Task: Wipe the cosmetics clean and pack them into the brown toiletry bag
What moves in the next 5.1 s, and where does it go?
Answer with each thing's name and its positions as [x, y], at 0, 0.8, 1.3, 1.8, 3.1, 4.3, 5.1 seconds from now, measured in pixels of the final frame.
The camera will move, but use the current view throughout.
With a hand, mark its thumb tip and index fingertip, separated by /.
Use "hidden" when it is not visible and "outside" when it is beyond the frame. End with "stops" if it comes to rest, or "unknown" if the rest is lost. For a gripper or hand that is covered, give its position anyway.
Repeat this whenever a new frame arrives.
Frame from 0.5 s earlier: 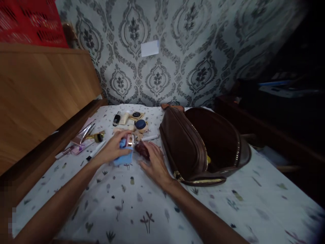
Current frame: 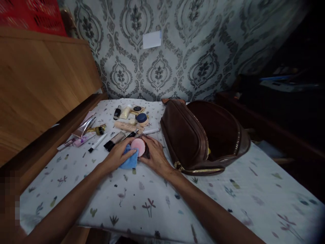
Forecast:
blue cleaning cloth: [130, 160] [120, 147] [115, 148] [142, 148] [138, 146] hidden [123, 148]
round powder jar with pink lid: [138, 147] [136, 150] [134, 151] hidden [137, 154] [143, 156] [135, 154]
left hand: [135, 149]/[136, 139] [123, 129]/[127, 126] [115, 143]/[118, 143] [146, 150]/[146, 143] [135, 146]/[137, 143] unknown
right hand: [138, 157]/[140, 137] [136, 160]/[139, 140] [136, 158]/[135, 141] [140, 156]/[139, 141] [138, 157]/[141, 146] [136, 165]/[142, 144] [132, 162]/[137, 146]

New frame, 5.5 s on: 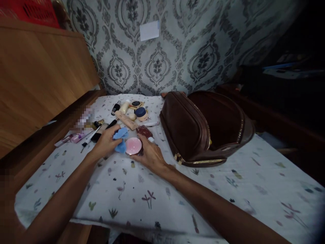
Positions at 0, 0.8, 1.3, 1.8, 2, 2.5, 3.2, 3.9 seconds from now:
blue cleaning cloth: [121, 140] [133, 147] [134, 144] [132, 147] [129, 148] [125, 141] [127, 150] [125, 139]
left hand: [121, 139]/[119, 138] [137, 151]/[140, 142] [137, 147]/[138, 143] [135, 149]/[141, 146] [132, 152]/[139, 150] [131, 143]/[127, 145] [135, 155]/[128, 157] [132, 139]/[128, 144]
right hand: [131, 155]/[137, 135] [131, 159]/[138, 146] [130, 159]/[137, 147] [130, 159]/[135, 145] [131, 159]/[134, 142] [133, 153]/[138, 137] [137, 152]/[138, 132] [135, 158]/[136, 129]

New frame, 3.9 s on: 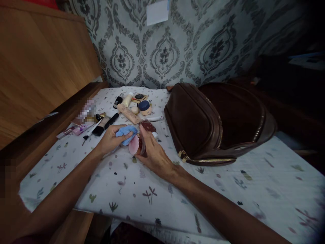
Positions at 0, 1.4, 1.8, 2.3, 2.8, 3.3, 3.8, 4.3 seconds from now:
round powder jar with pink lid: [136, 145] [138, 144] [143, 139] [146, 132] [150, 132] [140, 137] [144, 136] [145, 133]
left hand: [135, 134]/[130, 138] [135, 140]/[126, 142] [133, 140]/[134, 141] [132, 140]/[140, 139] [129, 138]/[136, 140] [126, 136]/[137, 127] [130, 137]/[141, 133] [131, 134]/[136, 128]
right hand: [137, 153]/[139, 123] [132, 154]/[140, 139] [138, 140]/[141, 135] [151, 126]/[143, 132] [158, 120]/[144, 132] [136, 144]/[138, 130] [136, 145]/[144, 131] [139, 143]/[150, 122]

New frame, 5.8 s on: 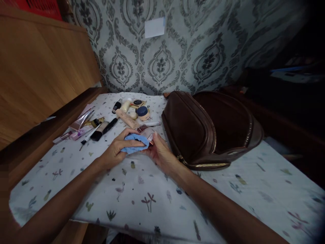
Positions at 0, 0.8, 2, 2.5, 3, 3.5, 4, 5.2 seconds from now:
blue cleaning cloth: [136, 142] [133, 142] [127, 147] [129, 145] [124, 154] [120, 151] [127, 152] [130, 148]
round powder jar with pink lid: [147, 136] [147, 137] [139, 137] [138, 138] [137, 140] [142, 138] stops
left hand: [127, 149]/[145, 146] [130, 145]/[143, 140] [137, 147]/[136, 129] [140, 149]/[138, 132] [130, 130]/[140, 145] [133, 136]/[127, 136] [144, 152]/[137, 127] [142, 152]/[137, 127]
right hand: [152, 131]/[145, 133] [142, 145]/[144, 130] [139, 142]/[138, 130] [139, 144]/[139, 130] [137, 150]/[139, 129] [146, 136]/[144, 129] [143, 140]/[143, 130] [144, 138]/[141, 132]

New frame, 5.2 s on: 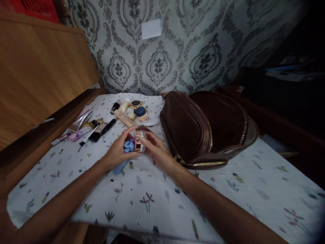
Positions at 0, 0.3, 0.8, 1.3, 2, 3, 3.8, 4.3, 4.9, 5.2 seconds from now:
blue cleaning cloth: [127, 148] [122, 157] [125, 154] [126, 151] [132, 150] hidden [178, 143] [177, 143] stops
round powder jar with pink lid: [139, 141] [139, 141] [138, 141] [139, 140] [141, 138] [164, 127] [224, 94] hidden hidden hidden
left hand: [140, 152]/[135, 128] [138, 145]/[138, 136] [141, 151]/[139, 134] [140, 149]/[135, 136] [140, 149]/[141, 139] unknown
right hand: [141, 138]/[139, 133] [139, 140]/[138, 133] [140, 139]/[138, 134] [143, 137]/[136, 138] [144, 136]/[139, 132] [161, 162]/[144, 111] [213, 108]/[210, 93] [199, 109]/[194, 103] unknown

